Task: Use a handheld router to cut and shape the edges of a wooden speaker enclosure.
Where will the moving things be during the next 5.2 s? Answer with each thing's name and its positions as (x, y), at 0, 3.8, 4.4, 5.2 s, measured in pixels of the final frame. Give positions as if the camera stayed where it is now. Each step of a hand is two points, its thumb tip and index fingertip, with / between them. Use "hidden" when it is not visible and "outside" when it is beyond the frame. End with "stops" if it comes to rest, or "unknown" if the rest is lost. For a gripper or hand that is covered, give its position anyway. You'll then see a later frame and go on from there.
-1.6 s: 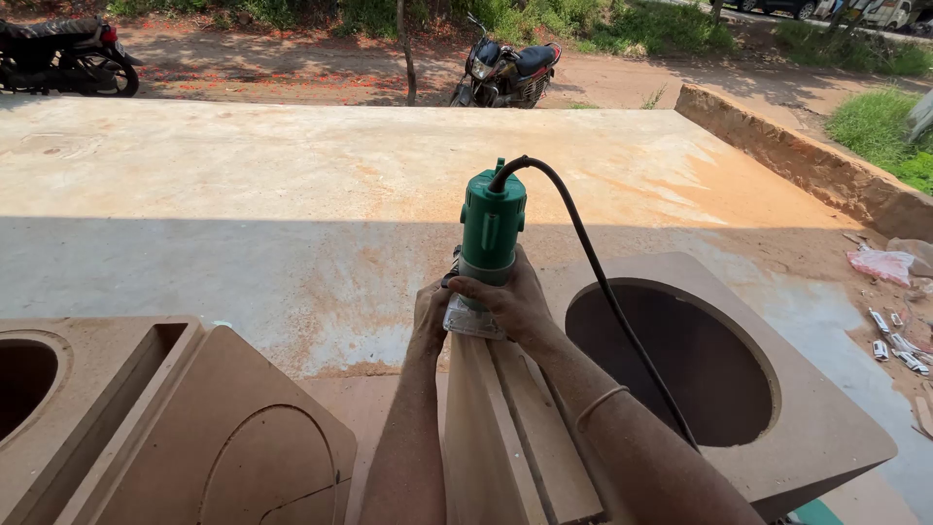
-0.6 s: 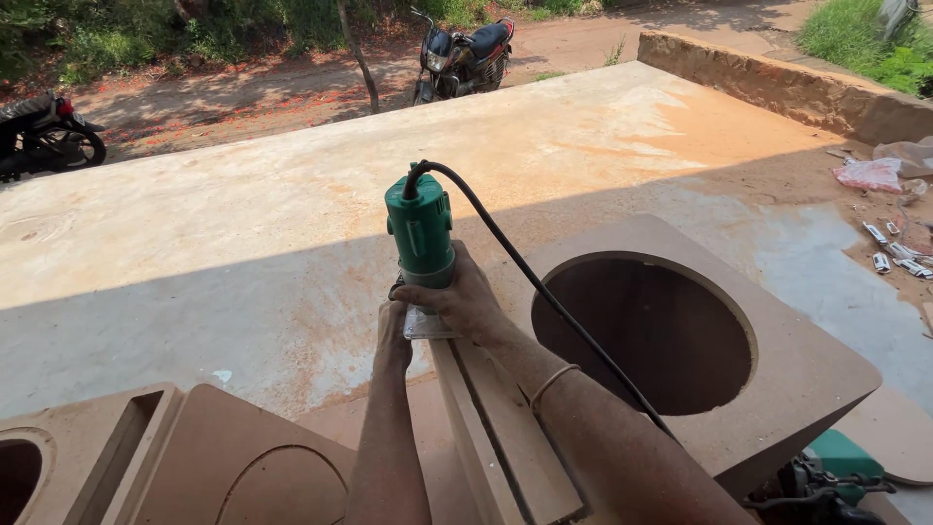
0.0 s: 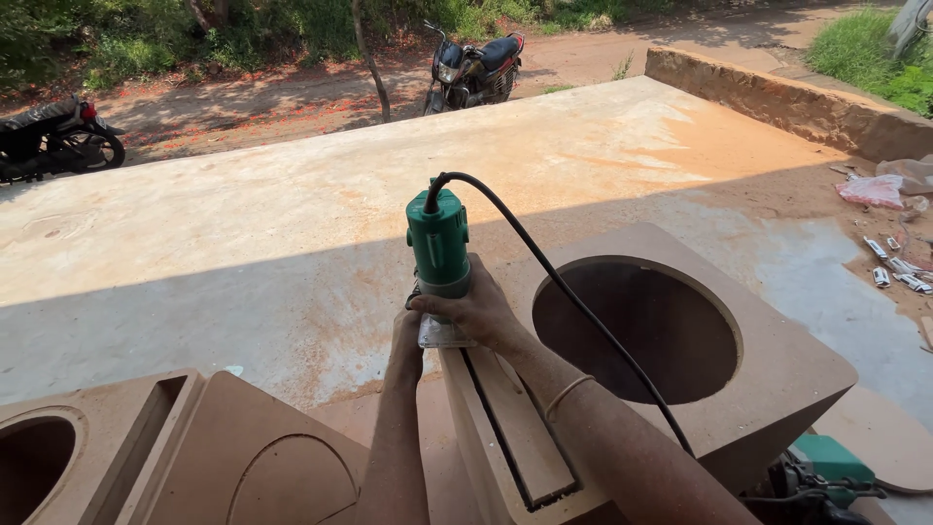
green corded trim router: (440, 257) (473, 366) (427, 282) (420, 275)
left hand: (424, 303)/(433, 301) (402, 408)/(401, 400) (396, 324)/(402, 311) (405, 315)/(419, 324)
right hand: (416, 304)/(443, 264) (434, 415)/(466, 358) (387, 325)/(419, 276) (387, 309)/(415, 271)

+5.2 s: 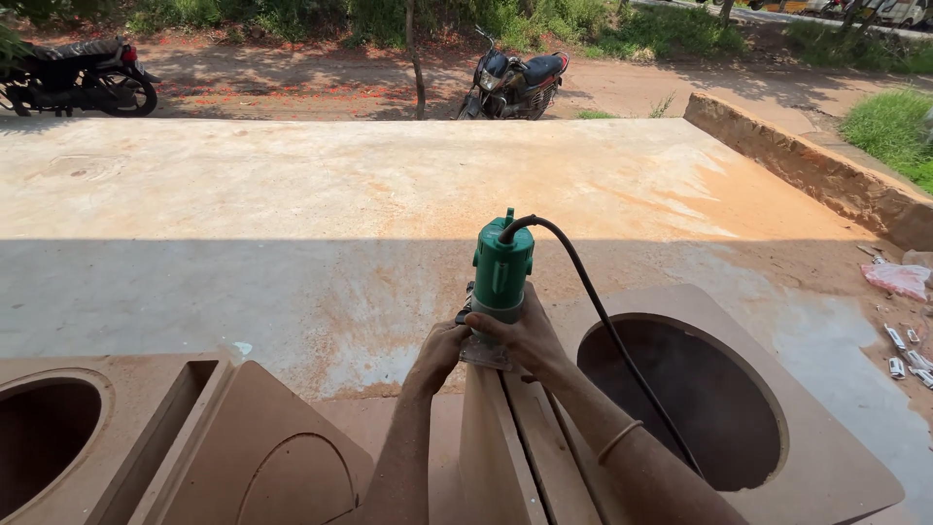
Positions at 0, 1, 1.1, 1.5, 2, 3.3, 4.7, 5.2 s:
green corded trim router: (499, 283) (495, 271) (495, 269) (497, 268) (498, 263) (496, 258) stops
left hand: (471, 320)/(482, 331) (468, 315)/(478, 328) (469, 314)/(478, 327) (470, 312)/(477, 328) (470, 307)/(478, 323) (470, 303)/(478, 318) (468, 296)/(478, 312) (467, 295)/(477, 310)
right hand: (473, 315)/(499, 278) (473, 297)/(495, 269) (473, 297)/(494, 269) (474, 295)/(497, 268) (475, 291)/(497, 264) (473, 286)/(496, 259) stops

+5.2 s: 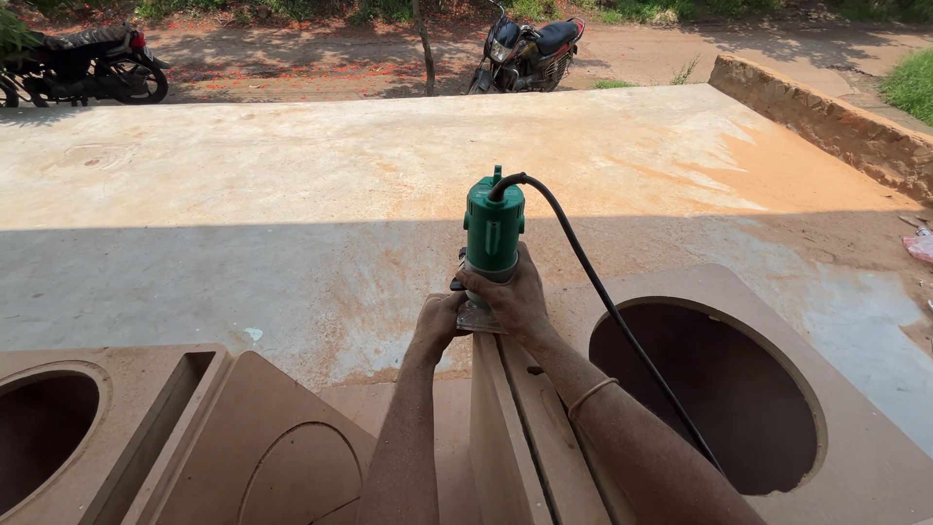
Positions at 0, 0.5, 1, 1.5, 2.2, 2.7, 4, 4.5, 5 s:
green corded trim router: (493, 244) (492, 243) (496, 241) (499, 243) (498, 248) (467, 259) hidden (438, 461) (451, 454)
MDF speaker box with round hole and routed groove: (674, 416) (674, 416) (674, 416) (674, 416) (674, 416) (674, 416) (517, 377) (488, 368) (488, 368)
left hand: (464, 290)/(475, 305) (463, 289)/(474, 304) (465, 191)/(461, 178) (508, 172)/(482, 179) (479, 328)/(432, 324) (422, 313)/(461, 316) unknown
right hand: (463, 277)/(490, 245) (461, 276)/(488, 245) (469, 271)/(491, 242) (470, 274)/(497, 244) (478, 289)/(523, 249) outside (644, 277)/(644, 318) (831, 388)/(821, 448) outside

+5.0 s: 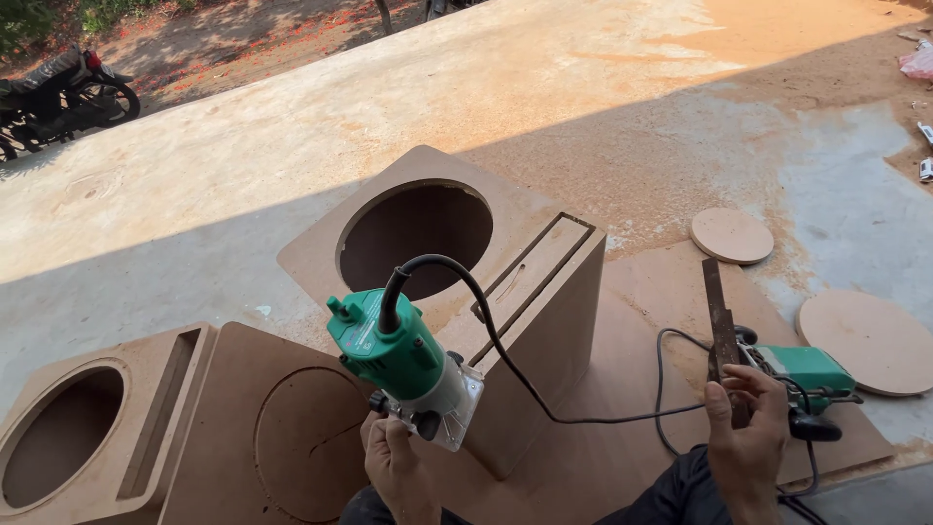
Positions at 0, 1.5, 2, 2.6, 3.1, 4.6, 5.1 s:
green corded trim router: (404, 362) (386, 346) (412, 327) (469, 326) (391, 357) (516, 237) (572, 179)
left hand: (390, 420)/(410, 434) (365, 379)/(367, 389) (373, 378)/(361, 371) (371, 352)/(386, 347) (328, 377)/(366, 350) (414, 385)/(386, 357) (474, 344)/(433, 300)
right hand: (709, 386)/(727, 372) (354, 394)/(373, 341) (375, 375)/(398, 326) (395, 358)/(412, 319) (358, 401)/(378, 351) (489, 276)/(503, 233) (539, 208)/(564, 160)

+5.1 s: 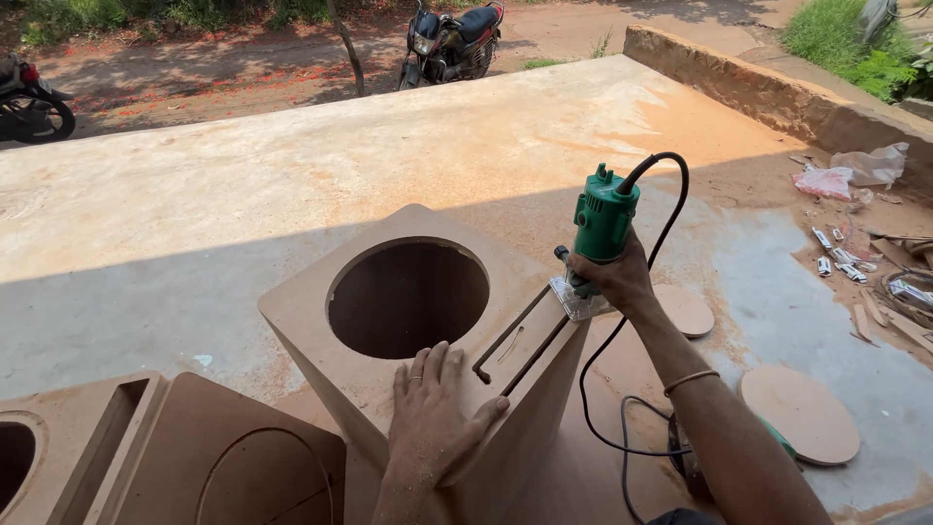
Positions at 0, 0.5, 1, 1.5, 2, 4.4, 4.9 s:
green corded trim router: (599, 238) (559, 220) (475, 293) (467, 313) (473, 301) hidden hidden
left hand: (505, 400)/(454, 350) (504, 400)/(454, 345) (508, 412)/(428, 337) (493, 405)/(429, 349) (496, 408)/(433, 343) unknown
right hand: (567, 262)/(590, 219) (530, 242)/(554, 201) (449, 326)/(467, 276) (439, 355)/(452, 300) (448, 340)/(465, 287) (704, 443)/(699, 437) (670, 432)/(659, 427)

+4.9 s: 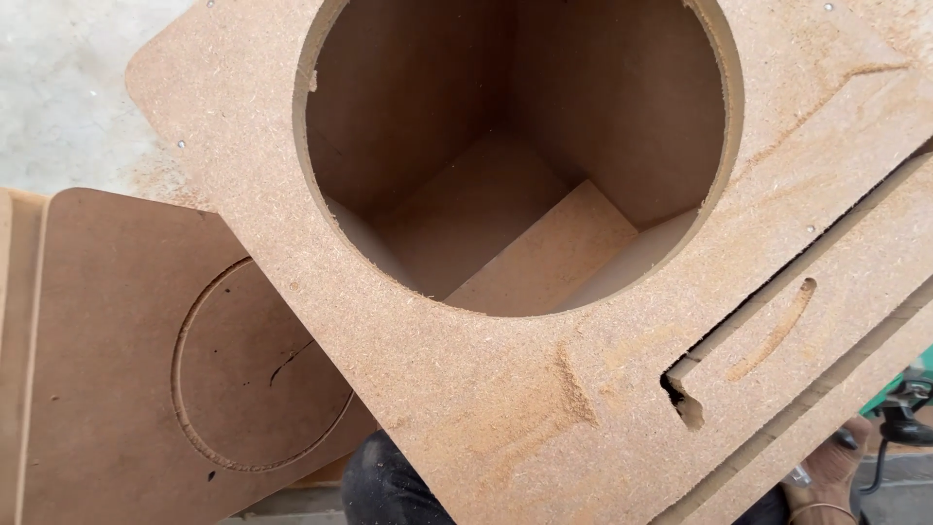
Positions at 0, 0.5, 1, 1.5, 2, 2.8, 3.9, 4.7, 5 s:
right hand: (848, 418)/(818, 387) outside unknown

